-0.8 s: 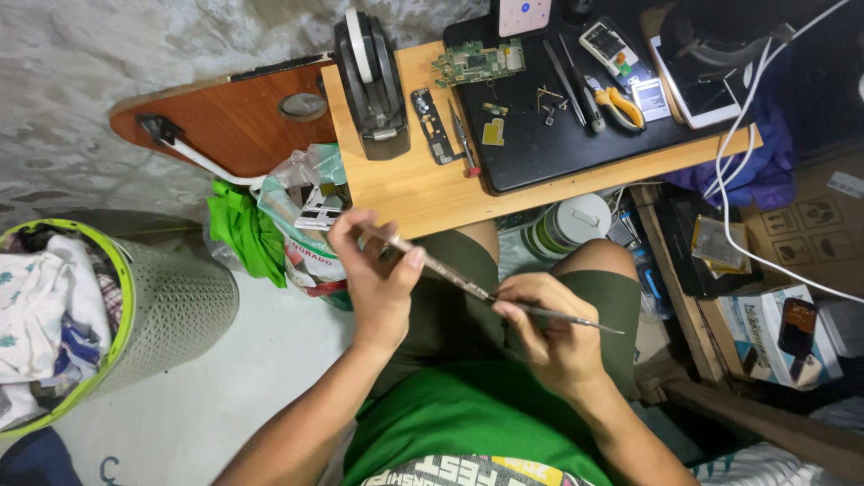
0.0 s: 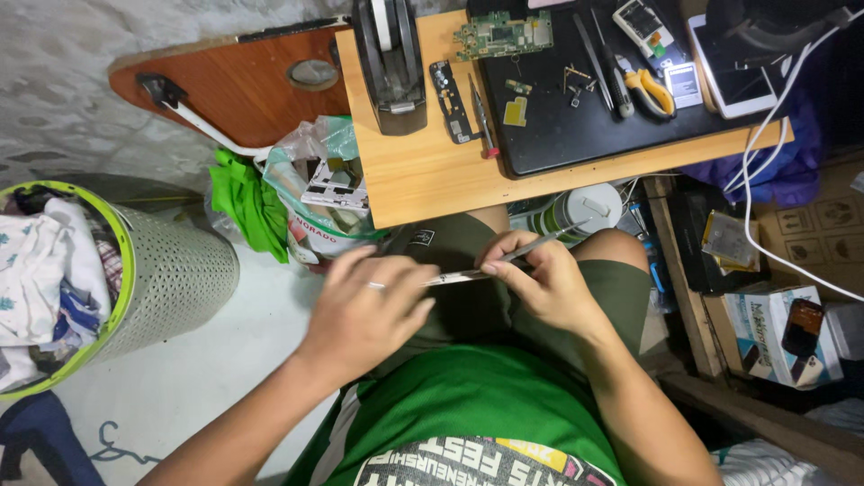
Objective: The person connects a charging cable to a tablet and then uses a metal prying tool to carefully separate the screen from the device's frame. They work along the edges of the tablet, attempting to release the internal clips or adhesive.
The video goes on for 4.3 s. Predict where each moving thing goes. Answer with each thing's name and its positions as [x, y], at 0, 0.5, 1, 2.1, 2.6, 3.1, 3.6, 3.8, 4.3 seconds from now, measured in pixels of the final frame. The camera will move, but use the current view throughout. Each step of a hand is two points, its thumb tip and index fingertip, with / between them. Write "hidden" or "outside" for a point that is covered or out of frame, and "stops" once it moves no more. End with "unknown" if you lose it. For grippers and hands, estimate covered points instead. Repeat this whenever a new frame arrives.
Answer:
rose gold tablet: [429, 281] [421, 259] [424, 255] [439, 257] [444, 256] [445, 256] [446, 253] [442, 251] [439, 253]
metal prying tool: [531, 247] [517, 210] [519, 209] [560, 222] [533, 210] [523, 216] [528, 220] [535, 239] [534, 226]
left hand: [424, 304]/[421, 272] [468, 265]/[462, 244] [468, 258]/[463, 242] [465, 269]/[464, 250] [465, 268]/[463, 250] [468, 269]/[464, 254] [467, 266]/[467, 250] [465, 262]/[463, 246] [498, 287]/[498, 245]
right hand: [492, 266]/[491, 265] [484, 232]/[481, 232] [488, 225]/[483, 229] [526, 243]/[522, 244] [506, 248]/[511, 246] [504, 257]/[516, 250] [507, 257]/[518, 248] [507, 252]/[517, 249] [512, 247]/[518, 240]

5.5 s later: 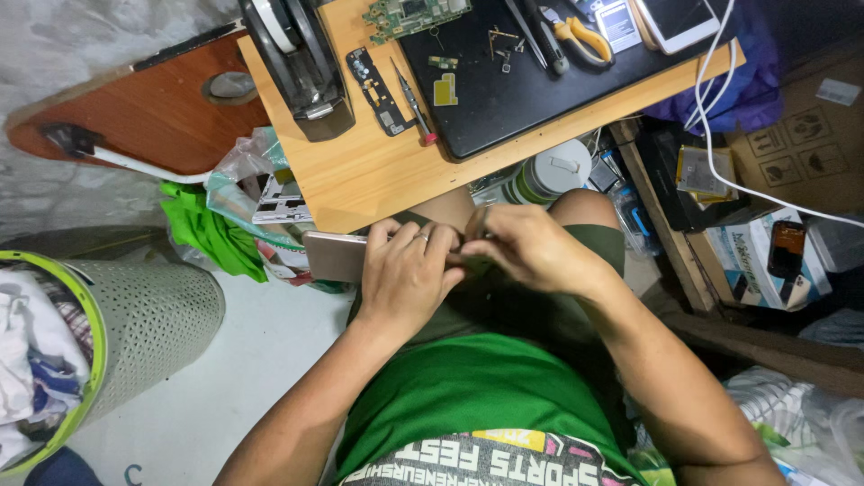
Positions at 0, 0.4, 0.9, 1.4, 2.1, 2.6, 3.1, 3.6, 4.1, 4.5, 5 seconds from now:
metal prying tool: [482, 227] [492, 217] [481, 217] [501, 218] [486, 204] [498, 194] [545, 209] [534, 238] [521, 234] [505, 222] [503, 246]
left hand: [465, 275]/[450, 248] [469, 280]/[449, 254] [465, 281]/[450, 255] [469, 278]/[451, 254] [465, 273]/[447, 247] [466, 270]/[442, 242] [456, 283]/[424, 257] [450, 290]/[421, 266] [457, 287]/[426, 260] [456, 282]/[430, 254] [459, 280]/[438, 252]
right hand: [472, 252]/[481, 241] [478, 243]/[478, 243] [471, 257]/[475, 252] [481, 249]/[484, 248] [470, 245]/[478, 238] [471, 235]/[471, 233] [512, 229]/[505, 232] [495, 262]/[489, 263] [491, 257]/[488, 261] [482, 258]/[484, 258] [479, 267]/[487, 263]

